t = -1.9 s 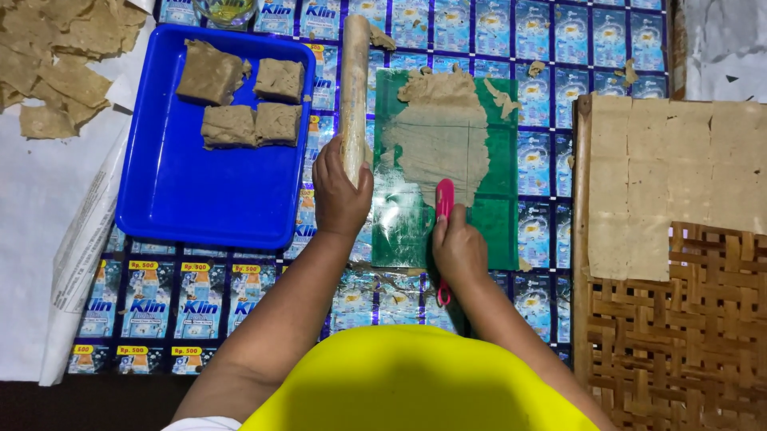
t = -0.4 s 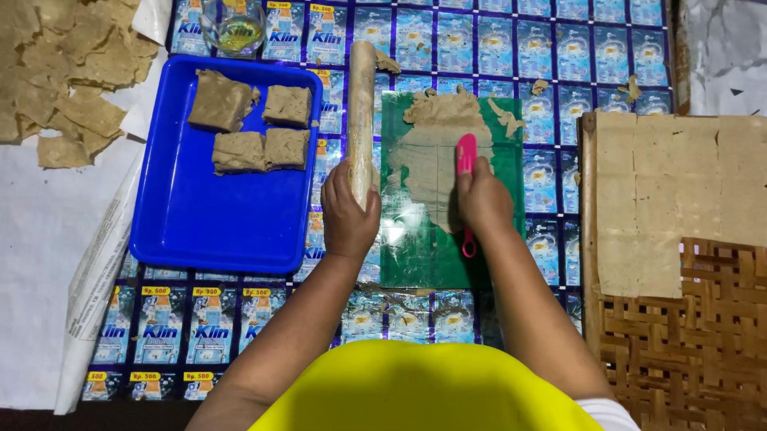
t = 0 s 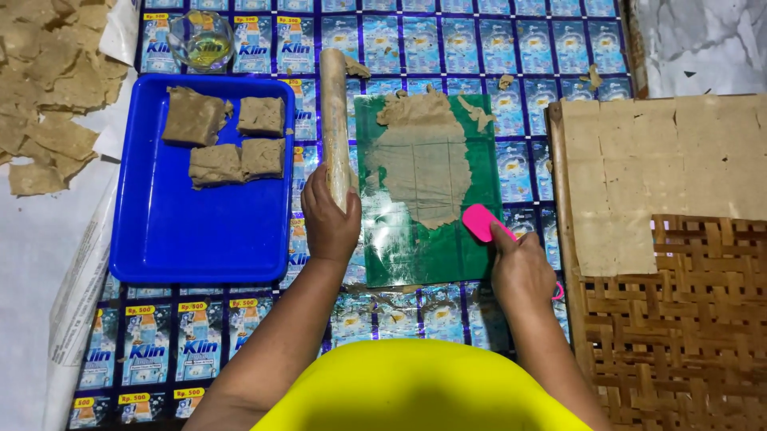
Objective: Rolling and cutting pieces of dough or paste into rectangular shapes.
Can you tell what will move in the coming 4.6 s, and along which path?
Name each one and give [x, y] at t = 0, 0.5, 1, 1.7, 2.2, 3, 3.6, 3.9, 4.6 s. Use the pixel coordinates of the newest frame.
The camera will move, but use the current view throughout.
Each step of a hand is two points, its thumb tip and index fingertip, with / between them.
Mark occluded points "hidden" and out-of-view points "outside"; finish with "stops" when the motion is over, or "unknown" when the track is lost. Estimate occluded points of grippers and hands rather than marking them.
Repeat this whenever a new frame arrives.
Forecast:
pink plastic spatula: [503, 244] [491, 156] [490, 222] [419, 249] [469, 257] [484, 207] [493, 214] [487, 208] [503, 203]
thin rectangular dough piece: [433, 171] [433, 171] [433, 171] [433, 171] [433, 171] [438, 175] [399, 151] [417, 170] [529, 272]
left hand: [350, 191]/[326, 166] [351, 196]/[328, 171] [354, 197]/[330, 172] [355, 200]/[333, 178] [380, 208]/[383, 194] [438, 205]/[444, 177] [383, 140]/[384, 141] [403, 154]/[411, 157] [519, 233]/[517, 250]
right hand: [503, 250]/[492, 229] [491, 154]/[473, 148] [486, 222]/[487, 228] [426, 262]/[418, 237] [464, 262]/[456, 250] [491, 206]/[488, 209] [488, 225]/[495, 198] [481, 201]/[475, 184] [586, 272]/[571, 274]

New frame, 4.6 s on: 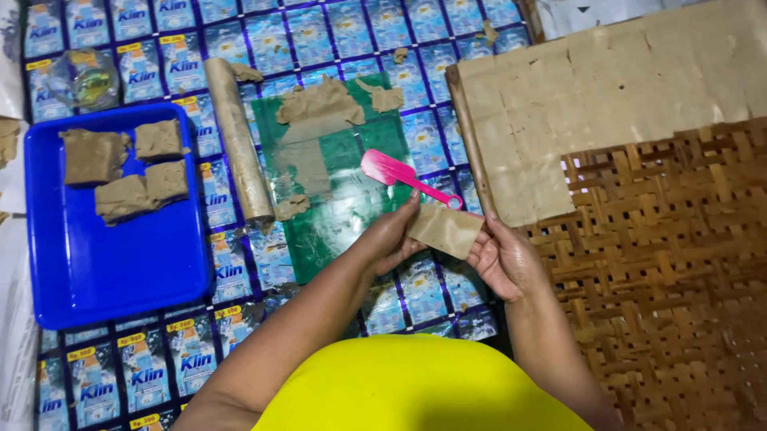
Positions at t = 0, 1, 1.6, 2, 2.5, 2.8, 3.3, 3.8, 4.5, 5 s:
wooden rolling pin: [238, 141] [238, 141] [238, 141] [238, 141] [238, 141] [238, 141] [238, 141] [238, 141] [238, 141] [225, 127]
pink plastic spatula: [405, 178] [405, 178] [405, 178] [405, 178] [371, 170] [312, 180] [324, 99] [351, 72] stops
ragged tan dough sheet: [316, 117] [316, 117] [316, 117] [316, 117] [316, 117] [316, 117] [279, 104] [290, 100] [289, 112] [264, 97]
thin rectangular dough piece: [446, 230] [591, 174] [561, 176] stops
left hand: [417, 193]/[430, 212] [429, 209]/[461, 219] [426, 209]/[459, 216] [413, 224]/[423, 207] [260, 208]/[249, 187] [261, 206]/[249, 185] [253, 155]/[253, 154] [275, 108]/[252, 94] [269, 111]/[252, 102] [209, 167]/[168, 123]
right hand: [495, 217]/[481, 222] [616, 183]/[618, 177] [640, 183]/[638, 179] [461, 195]/[464, 183] [394, 186]/[364, 168] [332, 185]/[318, 183] [341, 105]/[344, 114] [329, 94]/[331, 79] [319, 114]/[324, 103] [329, 69]/[323, 62]

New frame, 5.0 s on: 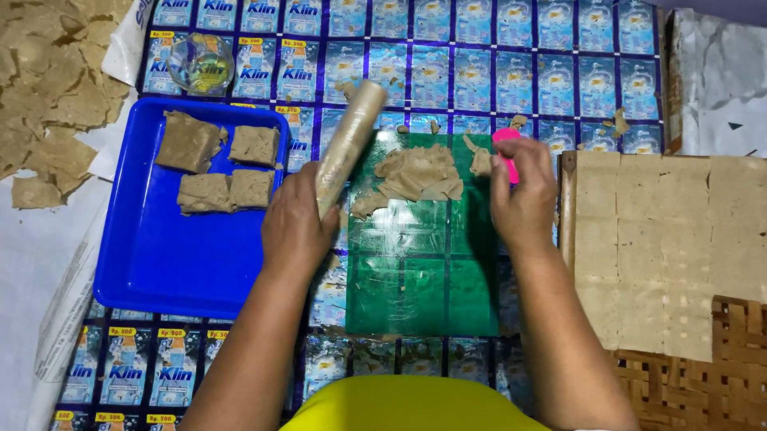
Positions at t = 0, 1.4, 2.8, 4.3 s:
wooden rolling pin: [343, 153] [418, 173] [416, 153] [416, 168]
left hand: [335, 213]/[313, 164] [385, 132]/[379, 138] [380, 105]/[367, 59] [389, 136]/[379, 105]
right hand: [496, 158]/[493, 150] [458, 152]/[467, 148] [444, 99]/[460, 62] [444, 140]/[465, 110]

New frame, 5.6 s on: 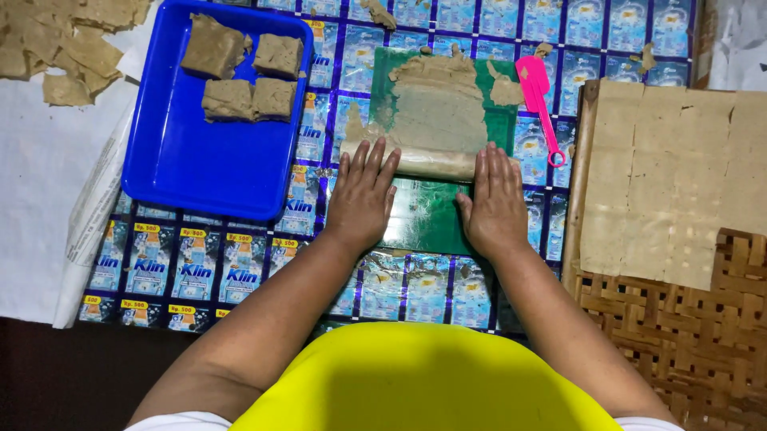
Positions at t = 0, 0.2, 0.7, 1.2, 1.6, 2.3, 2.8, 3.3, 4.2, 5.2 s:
wooden rolling pin: [429, 164] [435, 153] [433, 172] [425, 202] [442, 172] [409, 163] [405, 176] [422, 90] [420, 130] [412, 204]
left hand: [395, 187]/[398, 151] [404, 163]/[402, 129] [390, 153]/[402, 136] [445, 163]/[463, 143] [429, 131]/[436, 100] [375, 155]/[371, 121] [374, 190]/[362, 148] [384, 22]/outside [384, 122]/[379, 84] [385, 218]/[377, 176]
right hand: [457, 194]/[481, 151] [456, 172]/[488, 129] [471, 205]/[480, 161] [454, 249]/[462, 222] [476, 216]/[488, 177] [438, 166]/[466, 125] [436, 202]/[460, 163] [466, 37]/[485, 1] [452, 127]/[477, 86] [446, 206]/[469, 166]

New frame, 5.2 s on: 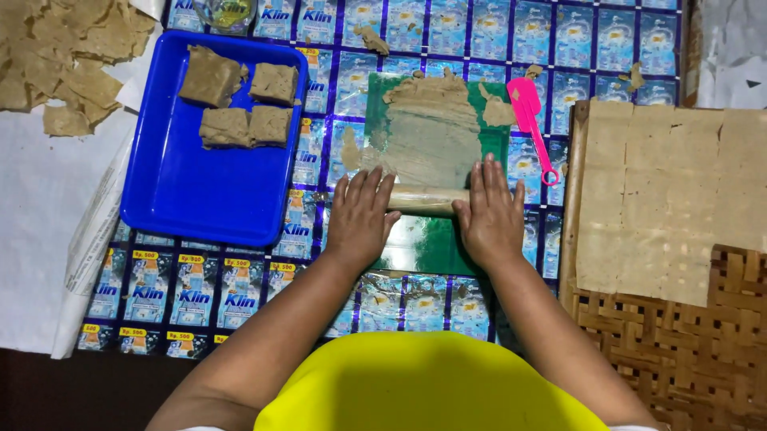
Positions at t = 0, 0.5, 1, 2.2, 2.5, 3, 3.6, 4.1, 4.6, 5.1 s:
wooden rolling pin: [423, 200] [358, 112] [331, 108] [336, 107] stops
pink plastic spatula: [533, 126] [530, 122] [536, 124] [458, 118] [439, 119] [474, 220] [463, 223] [468, 168] [441, 219] [428, 228]
left hand: [398, 214]/[391, 174] [358, 181]/[334, 161] [348, 172]/[323, 143] [353, 173]/[330, 144] [354, 173]/[332, 145] stops
right hand: [455, 201]/[476, 164] [517, 129]/[538, 119] [530, 128]/[532, 122] [447, 120]/[449, 120] [425, 120]/[429, 120] [467, 212]/[479, 217] [459, 215]/[470, 214] [466, 161]/[476, 161] [437, 212]/[448, 212] [423, 220]/[434, 218]

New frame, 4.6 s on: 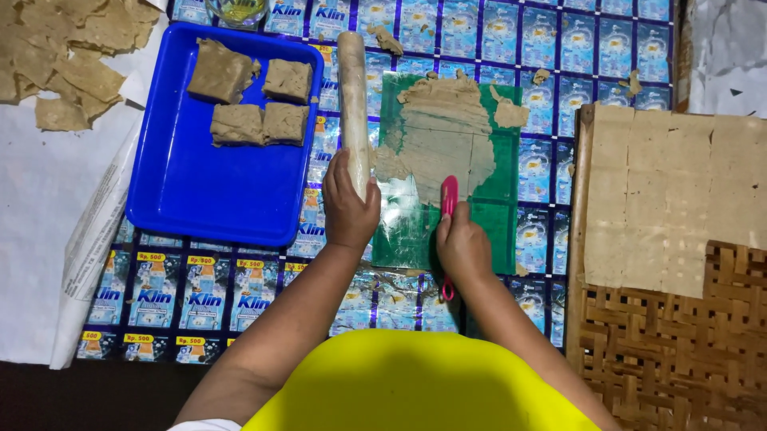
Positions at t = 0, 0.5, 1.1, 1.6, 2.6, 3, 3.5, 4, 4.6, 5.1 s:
pink plastic spatula: [448, 226] [434, 235] [436, 182] [504, 170] [466, 195] [476, 233] [505, 195] [523, 131] [481, 169] [474, 187]
left hand: [370, 180]/[349, 152] [371, 180]/[349, 151] [372, 184]/[350, 153] [369, 182]/[348, 151] [366, 182]/[346, 153] [366, 182]/[346, 153] [365, 181]/[346, 153] [365, 183]/[346, 154] [408, 191]/[410, 160] [381, 148]/[422, 156]
right hand: [446, 220]/[455, 220] [431, 228]/[441, 225] [434, 175]/[442, 174] [500, 181]/[497, 169] [457, 198]/[460, 201] [468, 232]/[464, 213] [490, 185]/[487, 175] [512, 122]/[519, 125] [470, 163]/[476, 167] [478, 200]/[472, 175]

